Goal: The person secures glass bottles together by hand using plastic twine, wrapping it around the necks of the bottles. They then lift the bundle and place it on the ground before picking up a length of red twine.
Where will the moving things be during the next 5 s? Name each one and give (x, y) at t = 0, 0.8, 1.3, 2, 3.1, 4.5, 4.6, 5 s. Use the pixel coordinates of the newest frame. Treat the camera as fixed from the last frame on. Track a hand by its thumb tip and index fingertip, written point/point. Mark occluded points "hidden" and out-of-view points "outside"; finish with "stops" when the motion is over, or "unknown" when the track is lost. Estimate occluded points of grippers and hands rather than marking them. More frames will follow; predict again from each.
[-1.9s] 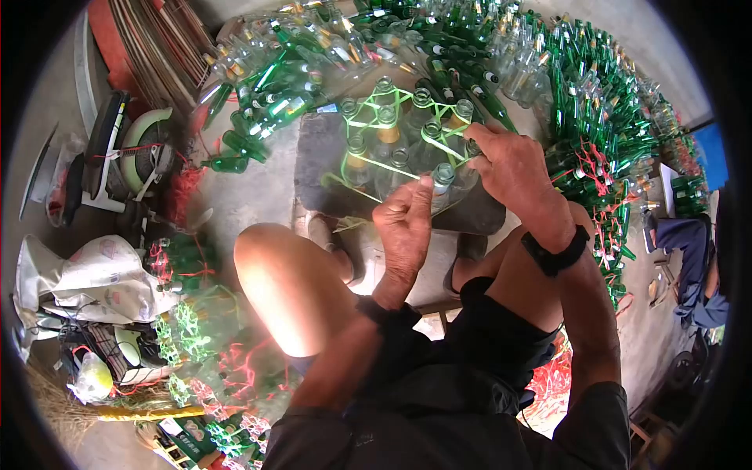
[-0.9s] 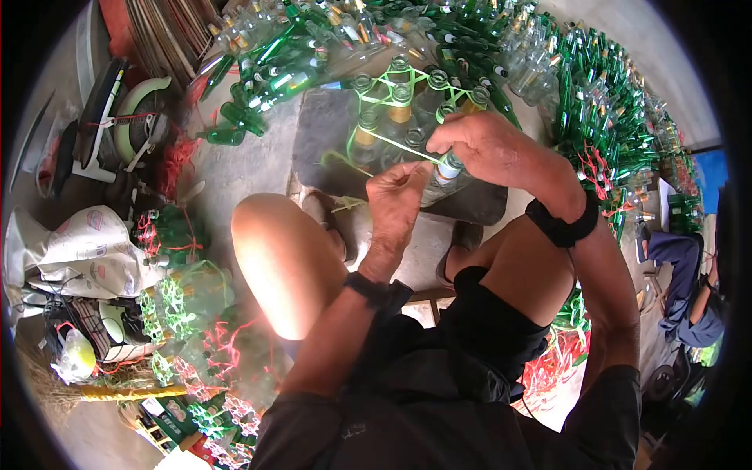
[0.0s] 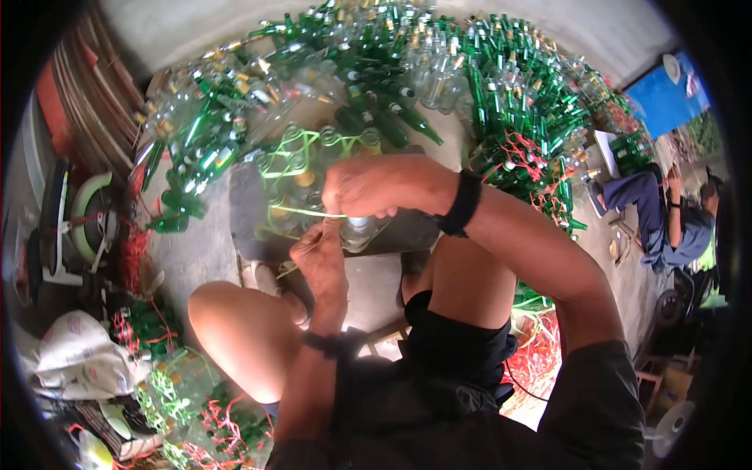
green plastic twine: (323, 214) (320, 211) (325, 210) (341, 205) (343, 197) (322, 213) stops
left hand: (331, 214)/(340, 222) (334, 213)/(338, 240) (336, 214)/(348, 225) (334, 210)/(350, 223) (340, 211)/(352, 215) (313, 231)/(322, 232) (310, 235)/(318, 236) (306, 245)/(314, 246)
right hand: (344, 206)/(342, 212) (356, 199)/(354, 198) (372, 187)/(366, 185) (359, 153)/(370, 144) (339, 144)/(344, 145) (350, 209)/(345, 204) (347, 208)/(337, 199) (342, 213)/(344, 199)

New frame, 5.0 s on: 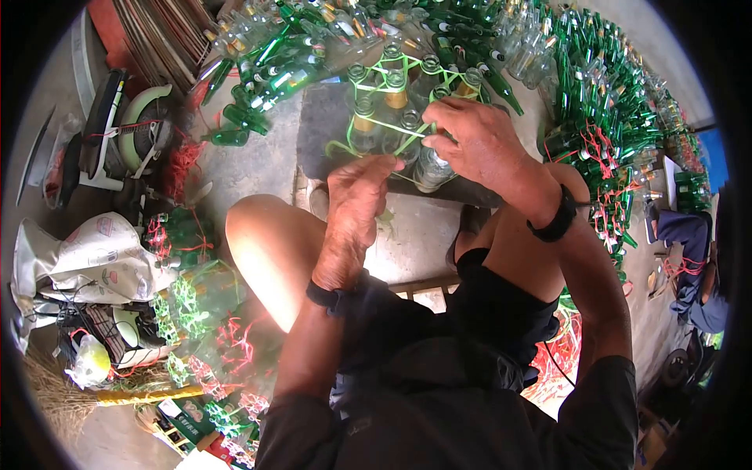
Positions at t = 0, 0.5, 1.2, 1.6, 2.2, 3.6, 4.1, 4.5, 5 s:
green plastic twine: (411, 136) (410, 136) (404, 147) (377, 133) (371, 188) (349, 210) (341, 196) (367, 209) (370, 182)
left hand: (391, 162)/(397, 167) (387, 171)/(394, 171) (393, 172)/(403, 175) (383, 182)/(385, 194) (356, 218)/(366, 220) (289, 254)/(303, 259) (242, 184)/(237, 166) (244, 181)/(240, 164) (384, 203)/(373, 183)
right hand: (437, 138)/(443, 124) (432, 131)/(436, 117) (427, 147)/(413, 127) (399, 177)/(375, 166) (400, 183)/(400, 186) (399, 191)/(399, 191) stops

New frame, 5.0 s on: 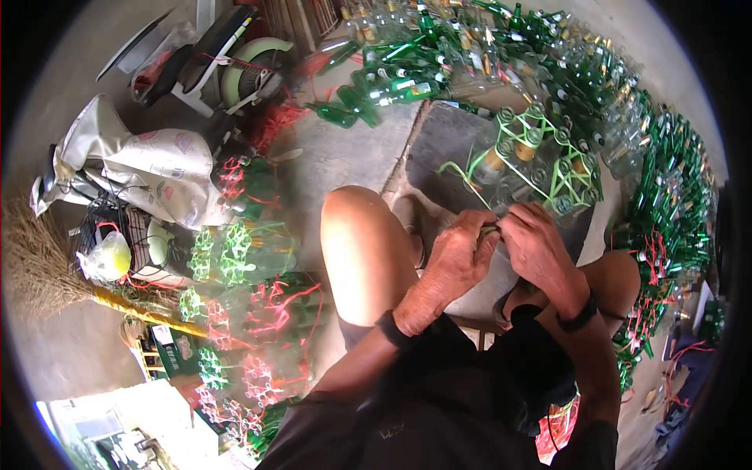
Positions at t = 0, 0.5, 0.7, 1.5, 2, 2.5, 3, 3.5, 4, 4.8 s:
green plastic twine: (489, 214) (487, 224) (488, 221) (495, 201) (498, 173) (512, 129) (513, 171) (514, 157) (539, 170) (538, 177)
left hand: (494, 236)/(492, 216) (475, 235)/(475, 238) (470, 231)/(472, 236) (466, 211)/(473, 220) (431, 193)/(432, 198) (395, 212)/(396, 200) (419, 201)/(421, 186) (442, 187)/(449, 171) (420, 228)/(408, 223) (426, 197)/(413, 189)
right hand: (512, 234)/(512, 235) (506, 226)/(501, 224) (507, 221)/(502, 216) (521, 201)/(527, 202) (538, 172)/(532, 183) (548, 170)/(542, 187) (559, 190)/(556, 185) (563, 194)/(563, 187) (567, 210)/(570, 205) (562, 199)/(553, 180)

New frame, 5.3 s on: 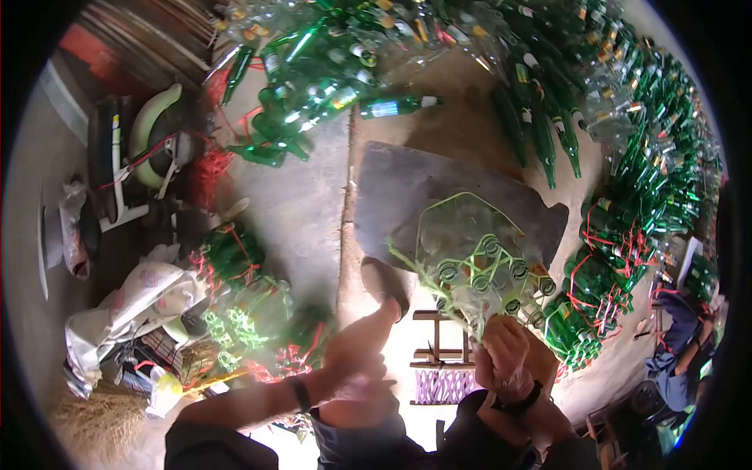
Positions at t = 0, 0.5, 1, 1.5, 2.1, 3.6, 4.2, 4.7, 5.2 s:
bundle of clear glass bottles: (479, 258) (466, 269) (469, 270) (461, 263) (465, 258) (476, 259) (513, 285) (515, 290) (508, 287)
green plastic twine: (472, 288) (459, 292) (464, 289) (458, 280) (471, 275) (505, 300) (541, 335) (547, 340) (545, 331)
length of red twine: hidden hidden hidden (213, 120) (213, 120) (213, 120) (213, 120) (225, 124) (194, 148)
left hand: (387, 375)/(374, 372) (384, 398)/(370, 396) (389, 400)/(374, 398) (377, 400)/(366, 394) (294, 362)/(294, 357) (216, 210)/(218, 197) (227, 176)/(234, 163) (237, 173)/(239, 159) (219, 198)/(220, 186)
right hand: (479, 344)/(482, 343) (469, 337)/(481, 345) (474, 334)/(478, 334) (478, 321)/(480, 323) (473, 314)/(480, 318) (505, 331)/(505, 335) (397, 268)/(394, 268) (405, 269)/(400, 268) (406, 265)/(399, 263)

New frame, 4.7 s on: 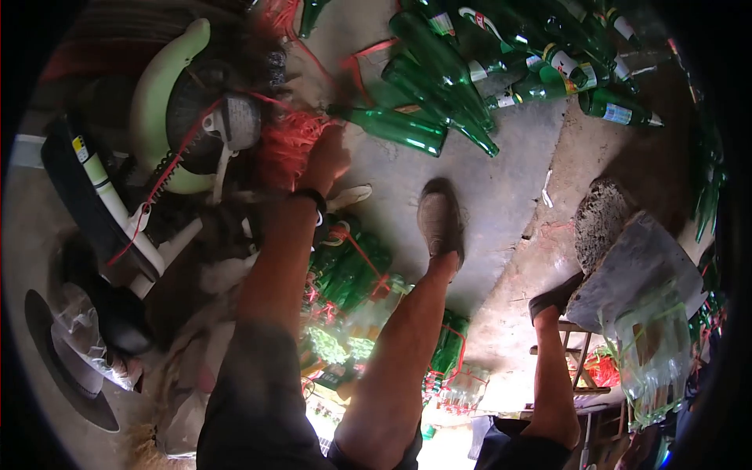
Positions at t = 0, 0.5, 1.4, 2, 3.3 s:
green plastic twine: (652, 409) (652, 393) stops
length of red twine: (323, 76) (311, 200) (259, 253) (274, 373) outside
left hand: (344, 148)/(342, 125) (349, 234)/(348, 211) (316, 235)/(324, 223) (342, 319)/(353, 311) outside
right hand: (557, 284)/(552, 282) (560, 282)/(555, 279) (642, 411)/(640, 415) (641, 414)/(639, 419) (644, 410)/(643, 411)

